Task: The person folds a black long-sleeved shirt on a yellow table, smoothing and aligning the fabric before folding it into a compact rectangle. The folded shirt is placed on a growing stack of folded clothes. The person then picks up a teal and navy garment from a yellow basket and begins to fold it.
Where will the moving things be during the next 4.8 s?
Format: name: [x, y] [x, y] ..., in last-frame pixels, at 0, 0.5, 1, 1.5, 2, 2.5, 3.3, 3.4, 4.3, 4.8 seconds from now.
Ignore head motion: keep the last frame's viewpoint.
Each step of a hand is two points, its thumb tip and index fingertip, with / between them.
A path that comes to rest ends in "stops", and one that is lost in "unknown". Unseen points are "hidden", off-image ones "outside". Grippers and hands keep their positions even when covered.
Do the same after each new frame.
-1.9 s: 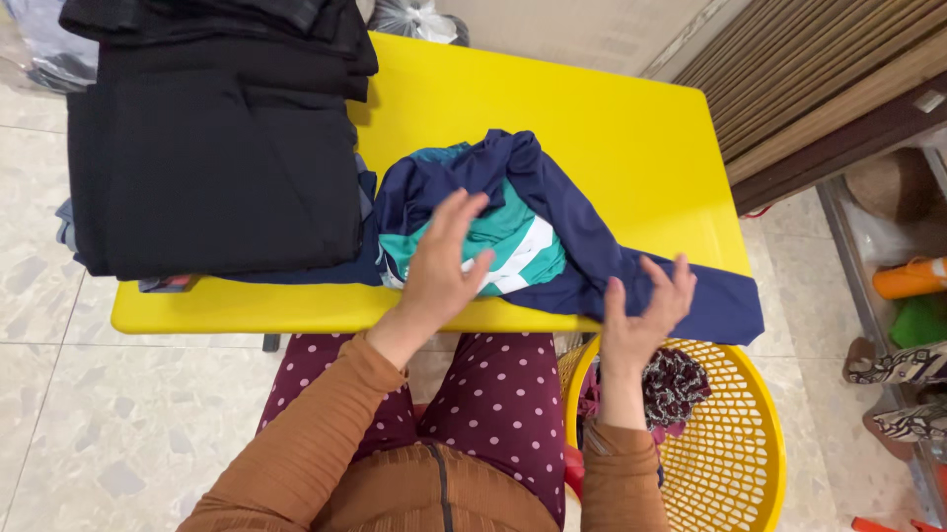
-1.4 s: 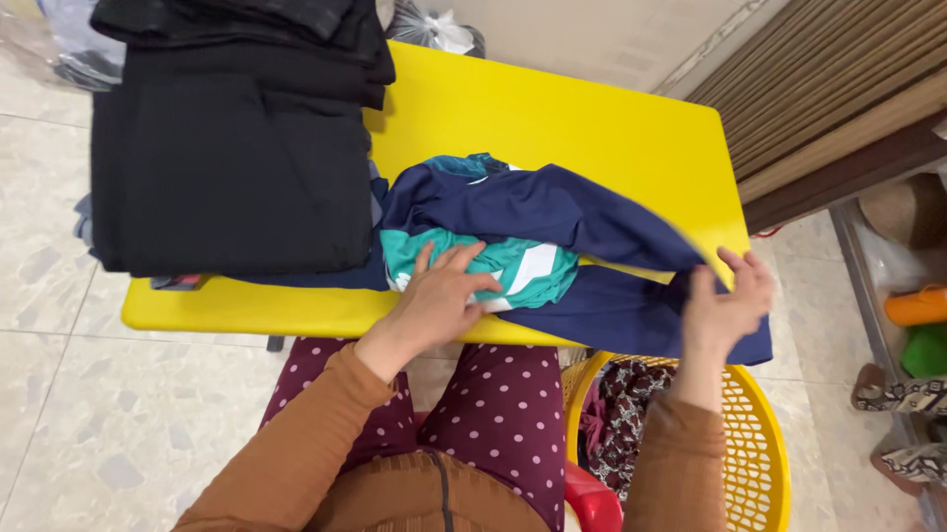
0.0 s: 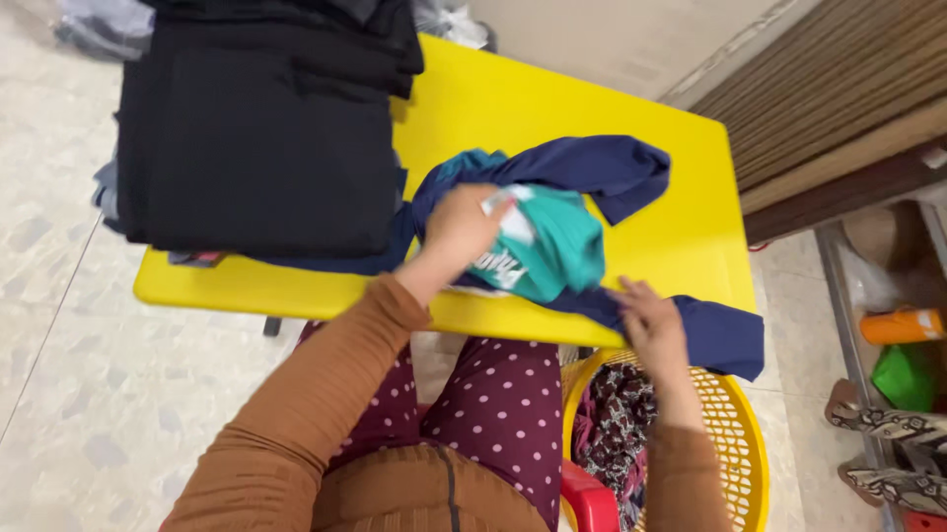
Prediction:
teal and navy long-sleeved jersey: [533, 233] [571, 149] [552, 226] [568, 220] [569, 213] [570, 211] [570, 254] [570, 260] [642, 287] [572, 219]
left hand: [506, 211]/[500, 208] [497, 122]/[458, 66] [508, 347]/[515, 312] [519, 185]/[504, 174] [485, 175]/[457, 110] [510, 237]/[509, 211] [511, 301]/[518, 264] [537, 338]/[548, 309] [490, 194]/[498, 167] [494, 303]/[505, 223]
right hand: [619, 312]/[612, 292] [761, 116]/[818, 76] [606, 279]/[616, 261] [567, 221]/[583, 215] [672, 289]/[708, 272] [609, 257]/[627, 233] [532, 353]/[584, 283] [527, 358]/[560, 302] [840, 296]/[821, 267] [627, 299]/[656, 277]

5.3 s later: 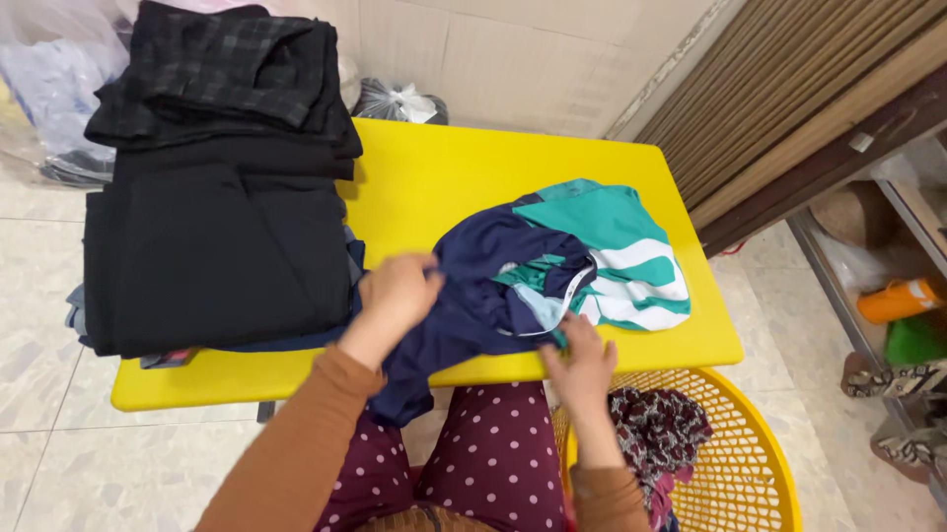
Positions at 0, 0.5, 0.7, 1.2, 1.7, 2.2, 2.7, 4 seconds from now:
teal and navy long-sleeved jersey: [533, 278] [535, 249] [529, 256] [518, 259] [498, 252] [502, 252] [488, 274] [564, 172]
left hand: [436, 270]/[424, 252] [445, 193]/[387, 132] [492, 291]/[479, 224] [425, 266]/[400, 224] [439, 292]/[440, 271] [524, 300]/[517, 272] [456, 357]/[437, 360] [445, 91]/[439, 37]
right hand: [545, 345]/[566, 321] [663, 292]/[691, 270] [595, 364]/[650, 339] [782, 319]/[794, 315] [550, 299]/[570, 261] [530, 361]/[532, 345] [549, 321]/[564, 293] [765, 211]/[761, 175]

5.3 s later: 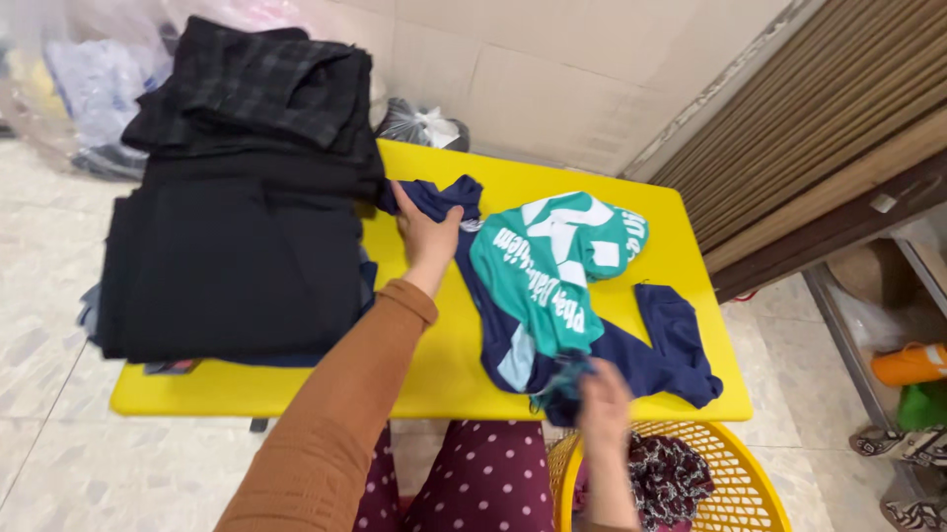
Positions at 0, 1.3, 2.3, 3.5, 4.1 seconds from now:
teal and navy long-sleeved jersey: [550, 281] [522, 290] [494, 277] [558, 278] [545, 284]
left hand: [462, 210]/[399, 181] [454, 331]/[440, 291] [448, 369]/[441, 324] [438, 157]/[422, 143] [452, 331]/[434, 267]
right hand: [583, 378]/[578, 361] [655, 280]/[661, 271] [582, 216]/[587, 182] [753, 269]/[779, 258] [738, 383]/[734, 380]

